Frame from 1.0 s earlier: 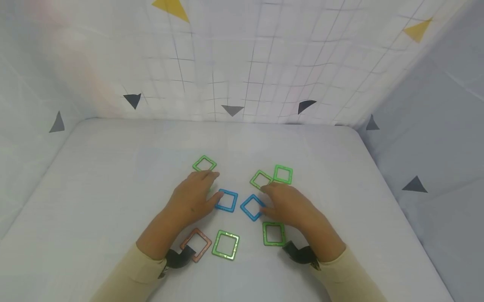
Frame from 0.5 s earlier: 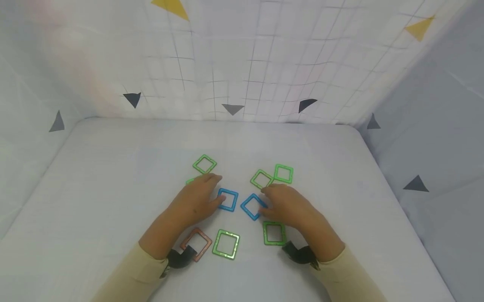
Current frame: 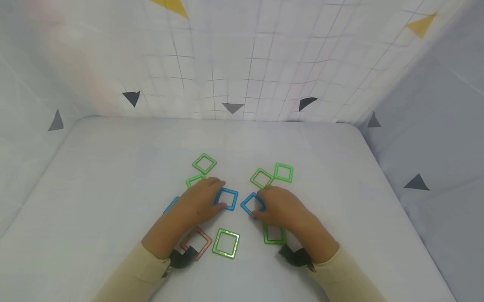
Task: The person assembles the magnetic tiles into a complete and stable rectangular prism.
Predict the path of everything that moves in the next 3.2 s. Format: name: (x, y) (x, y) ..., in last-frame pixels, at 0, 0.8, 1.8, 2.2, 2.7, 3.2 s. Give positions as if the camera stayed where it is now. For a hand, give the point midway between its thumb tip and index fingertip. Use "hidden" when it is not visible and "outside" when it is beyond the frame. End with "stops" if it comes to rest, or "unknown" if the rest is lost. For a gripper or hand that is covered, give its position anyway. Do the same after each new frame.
left hand: (230, 194) (231, 198) (234, 203) (234, 203) (234, 201) (203, 199)

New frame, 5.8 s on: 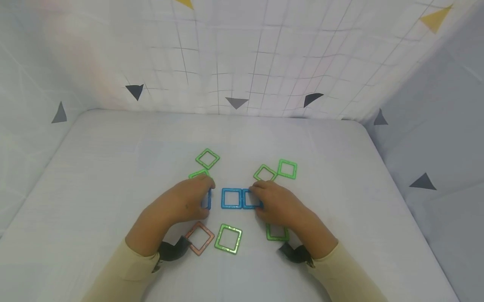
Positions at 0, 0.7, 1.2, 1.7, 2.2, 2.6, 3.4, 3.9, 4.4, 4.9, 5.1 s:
blue square magnetic tile: (207, 199) (213, 195) (216, 195) (217, 193) stops
green square magnetic tile: (228, 238) (228, 238) (228, 238) (228, 238) (228, 238) (228, 238) (228, 238) (228, 238) (237, 235) (244, 217) (247, 212)
left hand: (215, 202) (220, 195) (223, 195) (224, 193) stops

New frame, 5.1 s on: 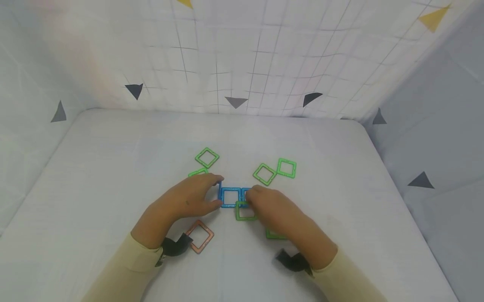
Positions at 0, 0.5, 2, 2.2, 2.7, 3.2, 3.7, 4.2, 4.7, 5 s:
green square magnetic tile: (247, 211) (244, 204) (232, 206) stops
green square magnetic tile: (275, 232) (275, 232) (275, 232) (275, 232) (275, 232) (275, 232) (277, 227) (276, 221) (271, 207) (269, 204)
right hand: (254, 206) (253, 202) (239, 204) (239, 204) (239, 205) (260, 205) (285, 216) (283, 213) (280, 203) (279, 201)

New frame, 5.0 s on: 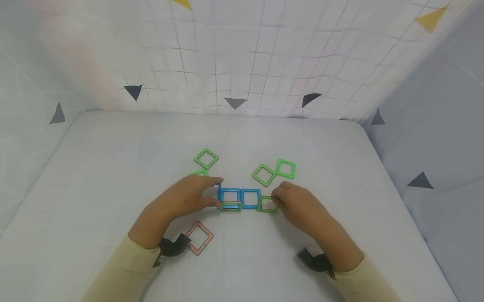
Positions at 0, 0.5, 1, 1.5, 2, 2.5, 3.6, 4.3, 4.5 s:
green square magnetic tile: (268, 205) (263, 204) (258, 205) (253, 206) (253, 206) (254, 206) (253, 210) stops
right hand: (278, 202) (275, 203) (268, 203) (264, 204) (263, 206) (274, 197) (268, 207) (277, 184) (279, 177)

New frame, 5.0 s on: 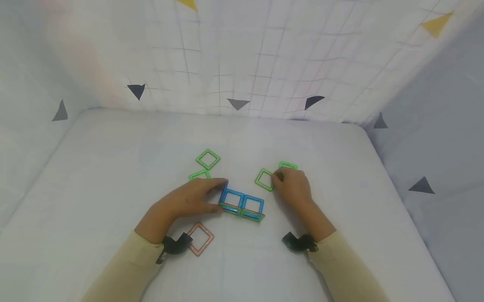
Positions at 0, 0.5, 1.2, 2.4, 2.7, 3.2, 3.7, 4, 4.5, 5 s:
green square magnetic tile: (265, 180) (267, 180) (266, 187) (253, 191) (249, 189) (244, 188) (239, 187) stops
right hand: (278, 176) (282, 179) (277, 186) (263, 190) (258, 189) (253, 187) (248, 187) (246, 187) (244, 188) (262, 183)

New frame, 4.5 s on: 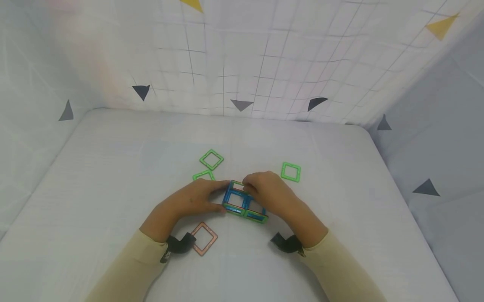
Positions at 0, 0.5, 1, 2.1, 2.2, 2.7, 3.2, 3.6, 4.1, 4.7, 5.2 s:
bright green square magnetic tile: (290, 172) (290, 172) (290, 172) (290, 172) (290, 171) (292, 175) (291, 176) (292, 180) (287, 184) (279, 191) (273, 194)
right hand: (248, 188) (265, 183) (285, 175) (302, 167) (302, 167) (301, 166) (304, 168) (304, 177) (298, 183) (290, 190) (285, 193)

